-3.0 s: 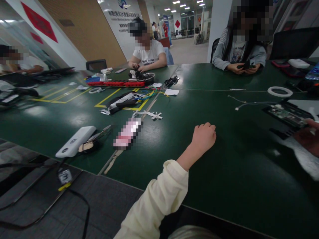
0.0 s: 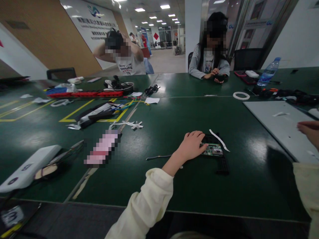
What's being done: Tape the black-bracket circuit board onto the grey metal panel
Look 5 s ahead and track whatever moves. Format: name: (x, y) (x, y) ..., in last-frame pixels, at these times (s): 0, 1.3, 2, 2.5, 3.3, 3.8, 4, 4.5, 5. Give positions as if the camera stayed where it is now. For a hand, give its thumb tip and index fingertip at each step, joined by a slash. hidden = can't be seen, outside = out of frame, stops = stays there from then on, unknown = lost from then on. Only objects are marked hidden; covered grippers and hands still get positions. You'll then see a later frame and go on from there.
white tape strip: (282, 114) (282, 114) (237, 125) (198, 135) (194, 137) (195, 137) (197, 131) (193, 136) (194, 137)

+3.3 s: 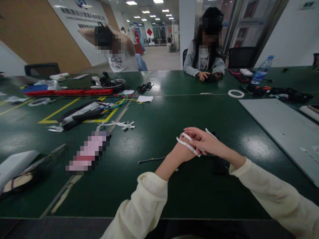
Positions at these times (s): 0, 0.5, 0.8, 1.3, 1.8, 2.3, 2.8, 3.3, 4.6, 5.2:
circuit board with black bracket and cables: (210, 153) (210, 153) (210, 153) (210, 153) (210, 153) (210, 153) (210, 148) (212, 146) (209, 135) (207, 138)
grey metal panel: (289, 129) (289, 129) (289, 129) (289, 129) (289, 129) (289, 129) (294, 133) hidden (215, 143) (208, 145)
long white tape strip: (188, 146) (188, 146) (188, 146) (187, 145) (189, 146) (189, 147) (189, 148) (188, 146) (180, 138) (184, 141)
white tape strip: (190, 139) (191, 139) (192, 133) (188, 138) (190, 139) (192, 143) (193, 143) (193, 142) (184, 133) (187, 136)
curved white tape strip: (210, 133) (210, 133) (210, 133) (210, 133) (210, 133) (210, 133) (220, 139) (223, 135) (224, 121) (218, 128)
left hand: (201, 148)/(203, 142) (202, 147)/(203, 136) (203, 145)/(202, 138) (201, 149)/(204, 140) (203, 150)/(204, 137) (207, 150)/(204, 134) (210, 161)/(206, 133) (210, 158)/(208, 130) (207, 146)/(203, 119) (205, 150)/(202, 126)
right hand: (191, 143)/(185, 132) (194, 144)/(189, 127) (196, 133)/(194, 116) (191, 144)/(187, 128) (191, 143)/(188, 127) (238, 123)/(239, 118) (262, 124)/(268, 123) unknown

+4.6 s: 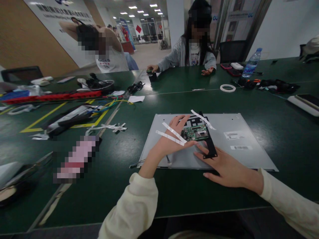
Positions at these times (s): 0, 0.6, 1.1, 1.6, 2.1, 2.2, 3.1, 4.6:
grey metal panel: (203, 140) (199, 143) stops
long white tape strip: (170, 137) (175, 140) (177, 140) (177, 140) (179, 141) (179, 141) (180, 142) (175, 127)
white tape strip: (174, 132) (178, 135) (180, 135) (180, 135) (182, 136) (182, 136) (182, 137) (178, 120)
curved white tape strip: (202, 119) (201, 125) (202, 126) (202, 126) (201, 125) (202, 126) (200, 124) (203, 121)
left hand: (197, 143)/(192, 117) (197, 147)/(193, 123) (198, 147)/(193, 124) (197, 147)/(192, 124) (196, 147)/(194, 126) (196, 147)/(194, 126) (196, 146)/(194, 126) (186, 117)/(190, 111)
right hand: (207, 176)/(196, 156) (210, 192)/(192, 177) (210, 189)/(191, 179) (210, 192)/(190, 180) (212, 153)/(200, 144) (214, 137)/(206, 130) (208, 128)/(209, 130) (210, 127)/(207, 126)

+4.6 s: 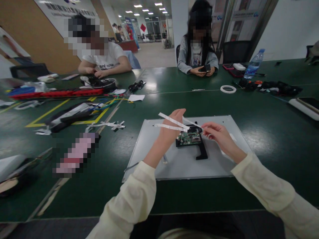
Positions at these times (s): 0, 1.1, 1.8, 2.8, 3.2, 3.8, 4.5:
long white tape strip: (170, 127) (177, 131) (177, 132) (178, 132) stops
white tape strip: (173, 121) (179, 126) (179, 127) (180, 127) stops
left hand: (181, 118)/(186, 112) (185, 125)/(189, 117) (185, 126)/(189, 118) (186, 126)/(189, 119) (186, 127)/(189, 120) (187, 129)/(191, 124) (189, 130)/(192, 126)
right hand: (205, 129)/(202, 128) (203, 125)/(200, 123) (202, 124)/(200, 122) (202, 124)/(198, 122) (201, 124)/(198, 123) (203, 127)/(200, 126) (205, 133)/(203, 130)

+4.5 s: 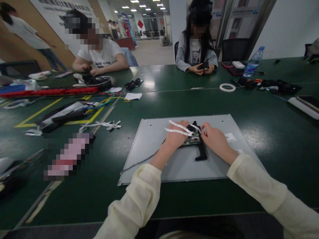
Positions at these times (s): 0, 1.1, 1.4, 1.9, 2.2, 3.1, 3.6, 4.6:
long white tape strip: (178, 131) (179, 134) (181, 137) (181, 139) (182, 139) (180, 145) (187, 153) (186, 154)
white tape strip: (180, 126) (181, 129) (184, 131) (184, 132) (185, 130) (204, 146) (203, 149) (205, 150)
left hand: (187, 130)/(191, 126) (186, 129)/(190, 122) (189, 128)/(192, 119) (191, 129)/(194, 119) (189, 129)/(192, 118) (197, 145)/(199, 143) (197, 149)/(198, 145) (193, 153)/(193, 151)
right hand: (204, 133)/(203, 130) (207, 130)/(204, 129) (198, 134)/(195, 136) (194, 142)/(193, 140) (197, 137)/(198, 138) (210, 145)/(212, 149) (207, 146)/(212, 149) (216, 145)/(218, 146)

